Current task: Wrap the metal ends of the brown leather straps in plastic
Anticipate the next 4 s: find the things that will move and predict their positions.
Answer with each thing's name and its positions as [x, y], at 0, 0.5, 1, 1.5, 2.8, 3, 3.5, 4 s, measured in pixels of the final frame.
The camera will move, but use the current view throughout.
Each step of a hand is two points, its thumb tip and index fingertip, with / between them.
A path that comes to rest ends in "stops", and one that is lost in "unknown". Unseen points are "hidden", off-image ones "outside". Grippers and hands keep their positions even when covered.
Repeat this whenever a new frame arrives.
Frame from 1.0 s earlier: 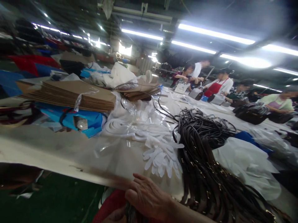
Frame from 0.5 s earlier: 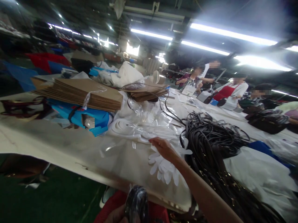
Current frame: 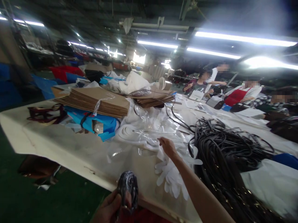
coiled brown leather strap: [144, 207] [145, 192] [171, 220] outside outside outside outside outside
white plastic tie strip: hidden [179, 208] outside outside outside outside outside outside
right hand: [158, 139]/[157, 142] [190, 197]/[167, 195] outside outside outside outside outside outside

